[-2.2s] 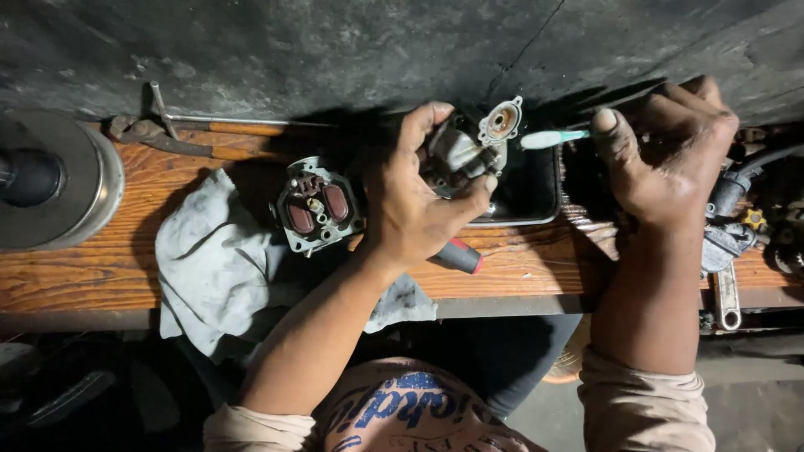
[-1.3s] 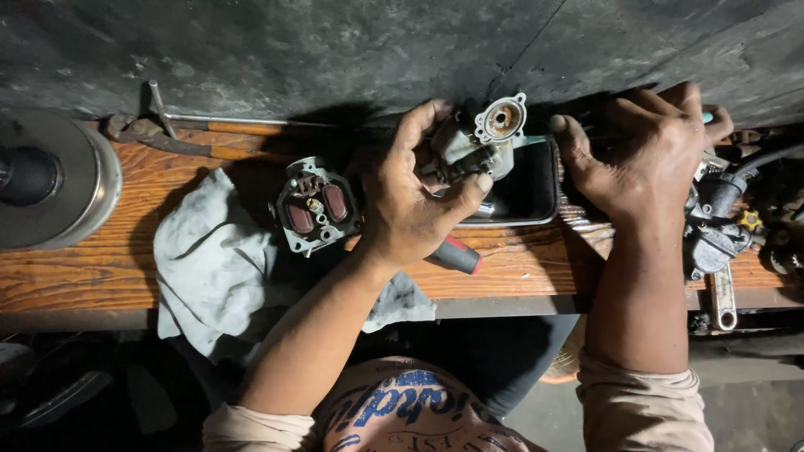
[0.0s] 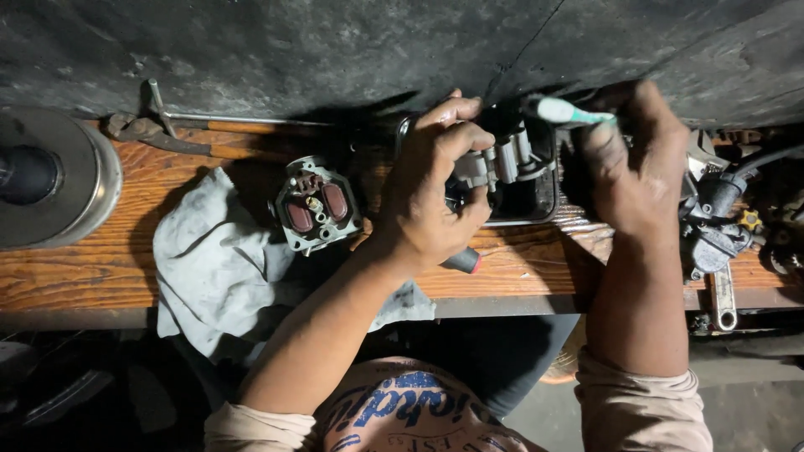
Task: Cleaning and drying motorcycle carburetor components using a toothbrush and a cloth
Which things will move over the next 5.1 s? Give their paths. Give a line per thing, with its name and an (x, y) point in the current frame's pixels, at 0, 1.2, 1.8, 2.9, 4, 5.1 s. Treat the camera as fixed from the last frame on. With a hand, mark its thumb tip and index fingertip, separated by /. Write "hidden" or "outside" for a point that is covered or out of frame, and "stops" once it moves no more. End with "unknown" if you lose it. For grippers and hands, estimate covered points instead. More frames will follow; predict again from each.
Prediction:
metal carburetor float bowl: (490, 163) (477, 153) (461, 150) (470, 153) (456, 149) (453, 143)
green and white toothbrush: (611, 121) (561, 177) (619, 106) (582, 132) (580, 130) (558, 134)
left hand: (477, 179)/(483, 135) (505, 192)/(466, 105) (490, 181)/(439, 98) (498, 177)/(448, 100) (472, 164)/(460, 131) (458, 153)/(450, 129)
right hand: (599, 132)/(592, 124) (517, 171)/(536, 146) (622, 111)/(621, 114) (529, 162)/(569, 139) (564, 131)/(602, 145) (536, 140)/(566, 135)

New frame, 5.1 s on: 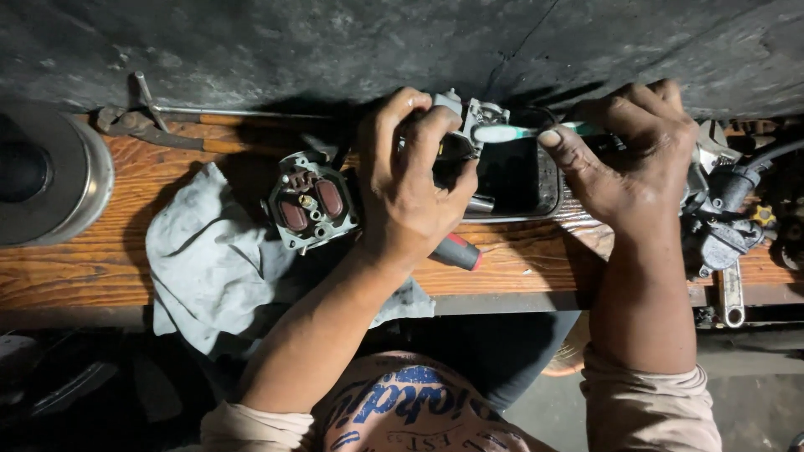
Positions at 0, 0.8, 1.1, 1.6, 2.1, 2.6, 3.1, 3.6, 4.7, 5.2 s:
green and white toothbrush: (565, 128) (565, 139) (578, 120) (552, 148) (574, 117) (576, 132) (583, 118) (576, 139) (596, 131) (613, 126)
left hand: (460, 148)/(452, 124) (465, 150)/(456, 126) (465, 149)/(458, 125) (453, 154)/(453, 120) (468, 153)/(459, 123) (471, 154)/(461, 121) (473, 159)/(463, 112) (484, 167)/(455, 105) (481, 164)/(450, 106) (467, 164)/(450, 103)
right hand: (543, 134)/(574, 129) (543, 144)/(595, 162) (549, 126)/(595, 105) (526, 162)/(594, 172) (547, 127)/(593, 96) (557, 131)/(595, 149) (557, 114)/(619, 142) (563, 147)/(618, 159) (570, 146)/(633, 146) (571, 147)/(626, 88)

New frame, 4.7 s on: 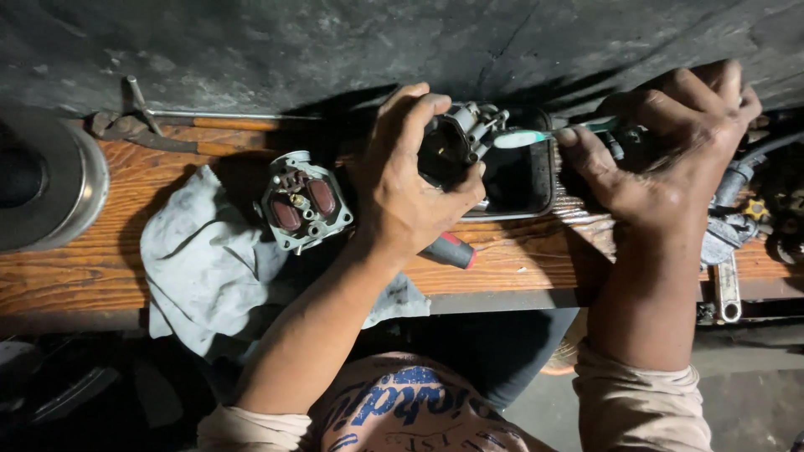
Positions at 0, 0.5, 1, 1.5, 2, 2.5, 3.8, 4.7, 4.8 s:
metal carburetor float bowl: (452, 144) (449, 144) (452, 143) (459, 149) (465, 150) (474, 151) (497, 163) (343, 315) (338, 317)
green and white toothbrush: (588, 127) (606, 123) (554, 131) (537, 130) hidden hidden hidden (491, 156) (491, 156)
left hand: (473, 161)/(440, 103) (460, 161)/(440, 101) (465, 154)/(450, 102) (475, 168)/(453, 106) (483, 167)/(458, 111) (493, 172)/(468, 109) (498, 177)/(502, 140) (381, 336)/(302, 316) (382, 333)/(295, 318)
right hand: (561, 142)/(625, 142) (563, 143)/(618, 84) (512, 146)/(554, 130) (515, 140)/(540, 129) (503, 145)/(517, 113) (500, 162)/(512, 111) (532, 185)/(539, 117) (395, 321)/(399, 277) (392, 320)/(396, 289)

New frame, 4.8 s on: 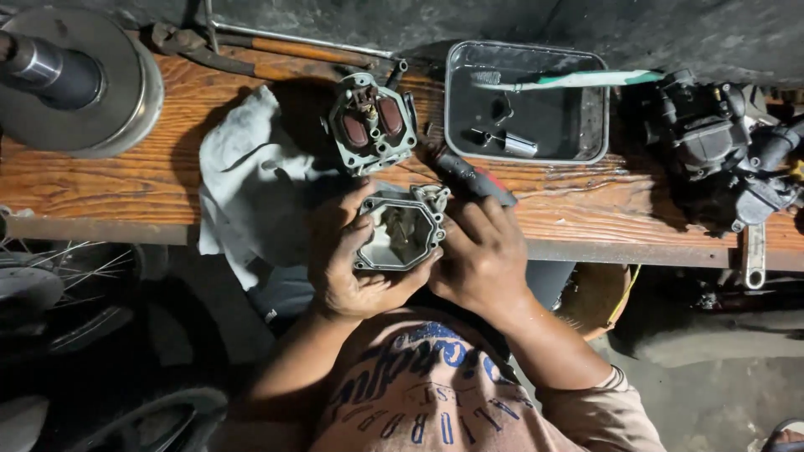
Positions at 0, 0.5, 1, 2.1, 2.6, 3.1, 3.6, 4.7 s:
metal carburetor float bowl: (401, 231) (401, 228) (423, 237) (432, 220) (434, 211) (441, 212) (449, 212) (449, 211)
light grey cloth: (274, 195) (280, 197) (308, 218) (304, 212) (306, 206) stops
left hand: (435, 256)/(367, 221) (436, 252)/(378, 219) (455, 266)/(400, 213) (459, 254)/(416, 179) (464, 244)/(435, 183) (465, 242)/(441, 186) (452, 236)/(444, 195) (450, 230)/(465, 208)
right hand: (436, 253)/(442, 223) (480, 234)/(478, 224) (604, 274)/(585, 264) (514, 236)/(518, 227) (477, 241)/(481, 195) (472, 246)/(480, 209) (468, 250)/(473, 222) (450, 242)/(481, 179)

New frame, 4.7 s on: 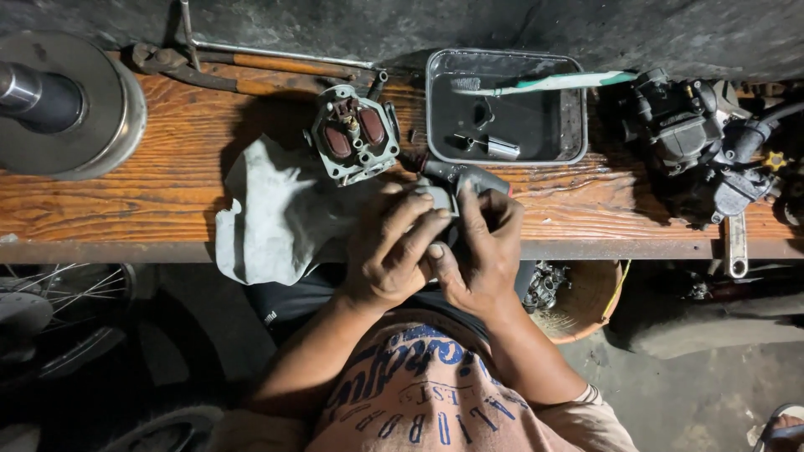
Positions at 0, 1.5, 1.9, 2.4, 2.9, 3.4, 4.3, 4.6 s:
left hand: (436, 236)/(450, 214) (442, 241)/(453, 212) (449, 242)/(451, 206) (451, 238)/(425, 188) (453, 241)/(417, 181) (447, 241)/(410, 180) (448, 233)/(424, 188) (451, 237)/(411, 184)
right hand: (437, 247)/(464, 184) (475, 207)/(476, 212) (505, 190)/(491, 194) (474, 207)/(482, 190) (497, 206)/(509, 200) (471, 230)/(463, 216) (477, 237)/(470, 236) (494, 225)/(505, 218)

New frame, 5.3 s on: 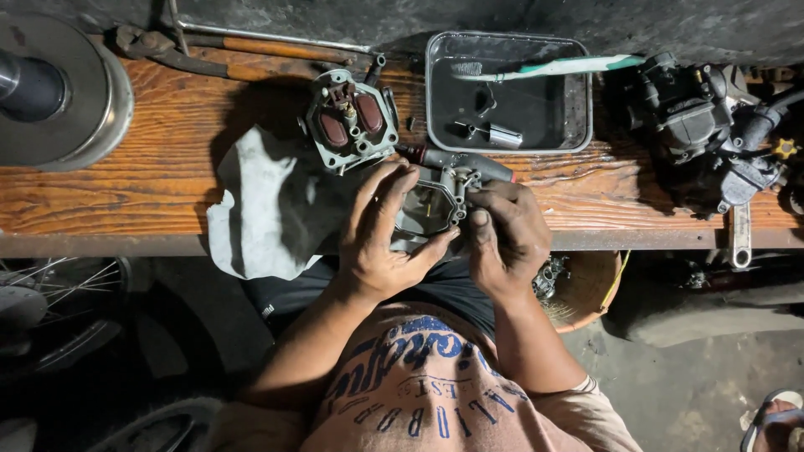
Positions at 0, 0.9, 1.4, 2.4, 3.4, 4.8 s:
left hand: (452, 224)/(415, 173) (449, 222)/(426, 188) (444, 212)/(422, 182) (452, 211)/(430, 188) (452, 234)/(406, 182) (459, 230)/(420, 183)
right hand: (481, 212)/(472, 197) (476, 195)/(483, 195) (464, 213)/(464, 193) (446, 209)/(467, 194) (493, 230)/(505, 220) (493, 219)/(492, 210)

